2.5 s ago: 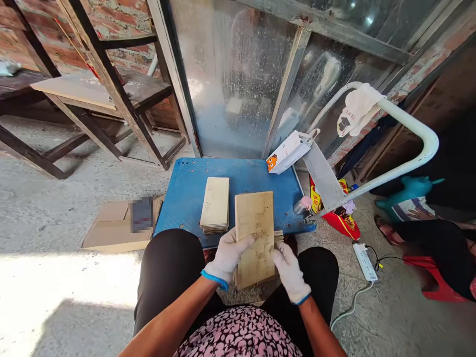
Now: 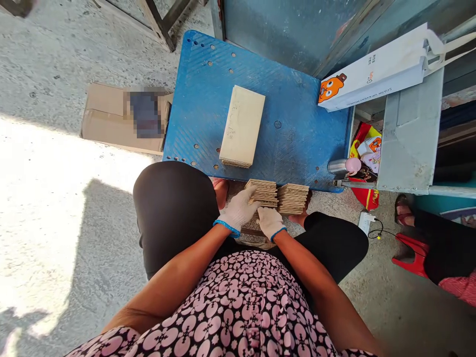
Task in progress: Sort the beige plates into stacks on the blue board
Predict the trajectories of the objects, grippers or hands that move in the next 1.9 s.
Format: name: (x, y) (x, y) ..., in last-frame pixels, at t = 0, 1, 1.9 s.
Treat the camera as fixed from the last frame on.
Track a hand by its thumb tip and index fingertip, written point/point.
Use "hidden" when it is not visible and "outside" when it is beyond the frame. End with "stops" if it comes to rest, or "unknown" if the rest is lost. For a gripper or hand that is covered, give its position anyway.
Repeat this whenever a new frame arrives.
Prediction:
left hand: (257, 203)/(257, 188) (257, 210)/(260, 200) (257, 213)/(262, 204)
right hand: (257, 221)/(258, 214) (266, 216)/(267, 222) (265, 215)/(266, 216)

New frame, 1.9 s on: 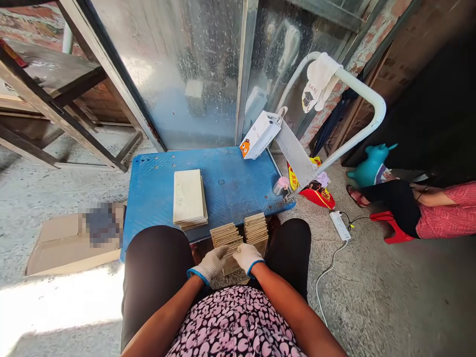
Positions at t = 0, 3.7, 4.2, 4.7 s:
left hand: (225, 258)/(229, 249) (200, 200)/(193, 191) (185, 203)/(179, 200) (179, 199)/(175, 200)

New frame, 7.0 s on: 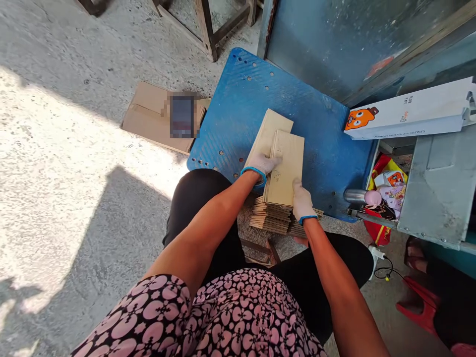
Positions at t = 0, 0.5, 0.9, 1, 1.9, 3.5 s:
bundle of beige plates: (285, 169) (296, 184) (311, 200) (311, 212) (306, 256) (253, 218)
left hand: (281, 160)/(273, 166) (302, 179)/(294, 175) (316, 201)/(305, 190) (317, 215)/(307, 199) (290, 263)/(298, 246) (231, 161)/(233, 152)

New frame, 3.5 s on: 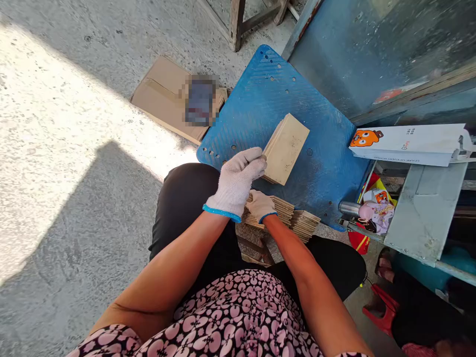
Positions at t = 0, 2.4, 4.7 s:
bundle of beige plates: (285, 149) (283, 150) (322, 216)
left hand: (265, 162)/(264, 153) (275, 177)/(265, 166) (316, 229)/(305, 214)

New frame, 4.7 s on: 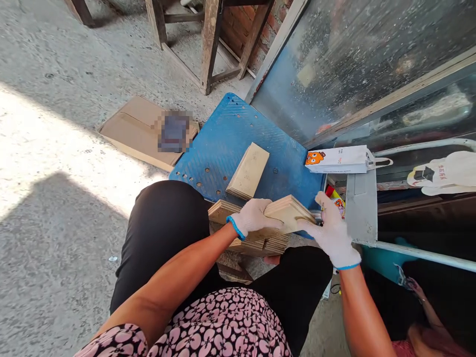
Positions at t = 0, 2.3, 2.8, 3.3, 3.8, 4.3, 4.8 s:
bundle of beige plates: (248, 170) (248, 170) (248, 170) (252, 169) (252, 169) (256, 173) (254, 187)
left hand: (283, 227)/(274, 217) (247, 198)/(250, 189) (242, 187)/(240, 179) (236, 188)/(235, 183) (241, 191)/(239, 185) (250, 193)/(246, 188) (255, 180)/(252, 183)

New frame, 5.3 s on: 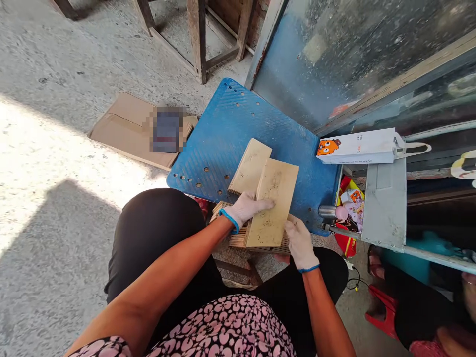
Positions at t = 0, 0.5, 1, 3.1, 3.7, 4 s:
bundle of beige plates: (272, 202) (291, 234) (255, 244) hidden hidden hidden
left hand: (277, 206)/(276, 201) (280, 252)/(283, 242) (244, 241)/(255, 227) (240, 186)/(236, 180) (244, 191)/(237, 182) (248, 196)/(239, 186)
right hand: (285, 222)/(284, 217) (300, 245)/(295, 223) (268, 253)/(273, 243) (258, 192)/(257, 196) (254, 186)/(252, 185) (258, 182)/(257, 184)

